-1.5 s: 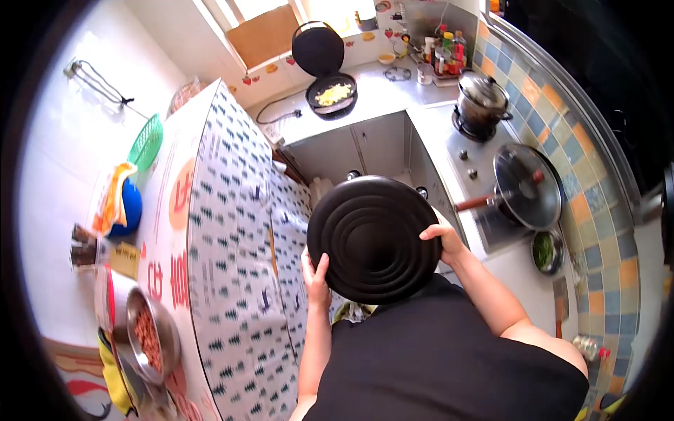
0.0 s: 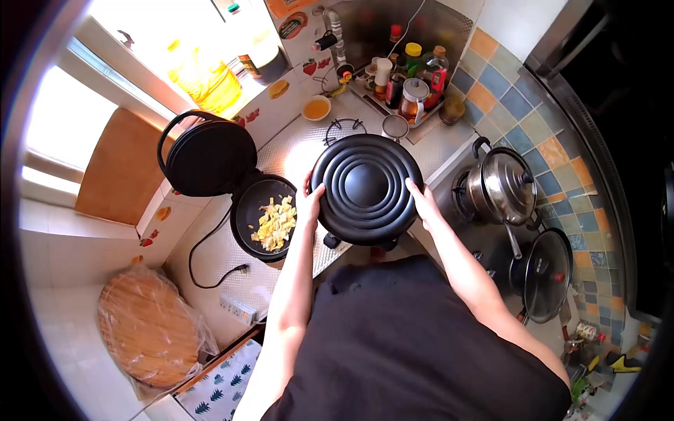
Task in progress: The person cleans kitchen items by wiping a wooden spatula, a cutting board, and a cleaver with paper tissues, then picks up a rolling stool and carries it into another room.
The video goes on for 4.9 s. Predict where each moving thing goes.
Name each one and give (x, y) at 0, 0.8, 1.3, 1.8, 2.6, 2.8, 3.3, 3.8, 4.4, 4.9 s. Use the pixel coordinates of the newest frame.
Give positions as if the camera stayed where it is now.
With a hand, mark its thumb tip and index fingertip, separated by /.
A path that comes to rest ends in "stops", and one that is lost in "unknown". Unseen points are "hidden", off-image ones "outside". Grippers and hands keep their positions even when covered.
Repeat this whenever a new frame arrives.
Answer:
black round rolling stool: (366, 188) (365, 182) (364, 180) (364, 180) (364, 180) (364, 180) (364, 180) (368, 182) (386, 221) (424, 311)
sliding window pane: (158, 37) (158, 37) (158, 37) (115, 26) (151, 6) outside stops
left hand: (323, 186)/(311, 171) (323, 176)/(305, 162) (175, 114)/(159, 101) (144, 96)/(129, 84) (158, 85)/(147, 68) (162, 86)/(149, 67) (291, 154)/(276, 123) (324, 182)/(324, 183) (338, 220)/(332, 208) (398, 299)/(395, 279)
right hand: (409, 179)/(409, 182) (372, 166)/(390, 136) (165, 98)/(146, 84) (133, 79)/(121, 76) (156, 49)/(149, 40) (164, 56)/(151, 45) (373, 147)/(369, 124) (412, 194)/(411, 189) (426, 258)/(428, 241) (431, 351)/(430, 341)

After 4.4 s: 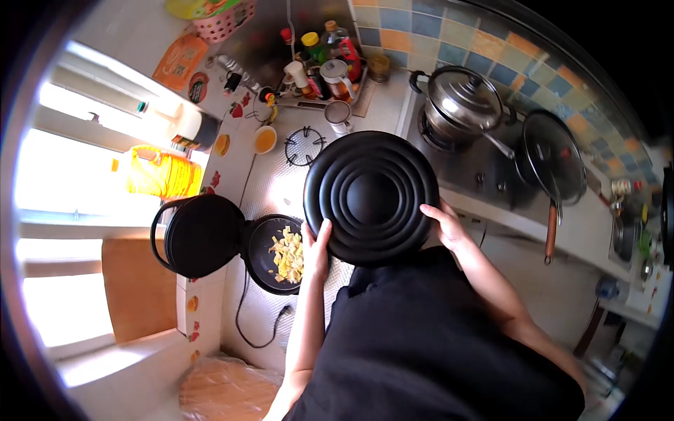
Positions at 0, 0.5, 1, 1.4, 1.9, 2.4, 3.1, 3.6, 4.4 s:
black round rolling stool: (371, 197) (457, 255) (531, 302) (573, 328) (619, 320) (626, 331) (634, 339) (634, 349) (629, 361)
frosted glass door with black handle: hidden hidden (592, 370) (592, 370) (592, 370) (592, 370) (592, 370) (588, 405) (582, 407)
left hand: (327, 222)/(319, 214) (424, 259)/(412, 243) (531, 288)/(519, 277) (575, 308)/(570, 298) (622, 306)/(631, 294) (630, 327)/(633, 323) (637, 335)/(639, 331) (636, 348)/(637, 346) unknown
right hand: (424, 208)/(419, 192) (486, 289)/(481, 279) (531, 332)/(528, 323) (564, 360)/(567, 351) (611, 343)/(614, 339) (618, 345)/(620, 342) (631, 354)/(632, 354) (619, 379)/(616, 380) (612, 383)/(612, 381)

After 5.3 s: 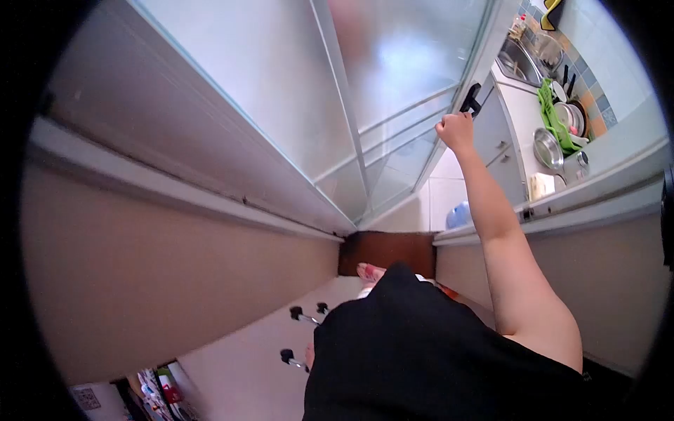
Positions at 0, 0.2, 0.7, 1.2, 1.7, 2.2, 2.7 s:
black round rolling stool: (307, 335) (335, 335) (326, 369) (278, 401) (265, 373) (281, 325) (288, 294)
frosted glass door with black handle: (363, 100) (406, 132) (419, 172) (403, 215) stops
left hand: (314, 340)/(311, 341) (318, 352)/(315, 350) (332, 380)/(308, 380) (275, 417)/(272, 413) (259, 393)/(264, 389) (275, 341)/(275, 342) (287, 313)/(282, 315)
right hand: (440, 123)/(447, 127) (459, 157)/(465, 161) (466, 203)/(474, 203) (318, 351)/(315, 335) (270, 360)/(275, 343) (286, 313)/(289, 303) (282, 305)/(282, 301)

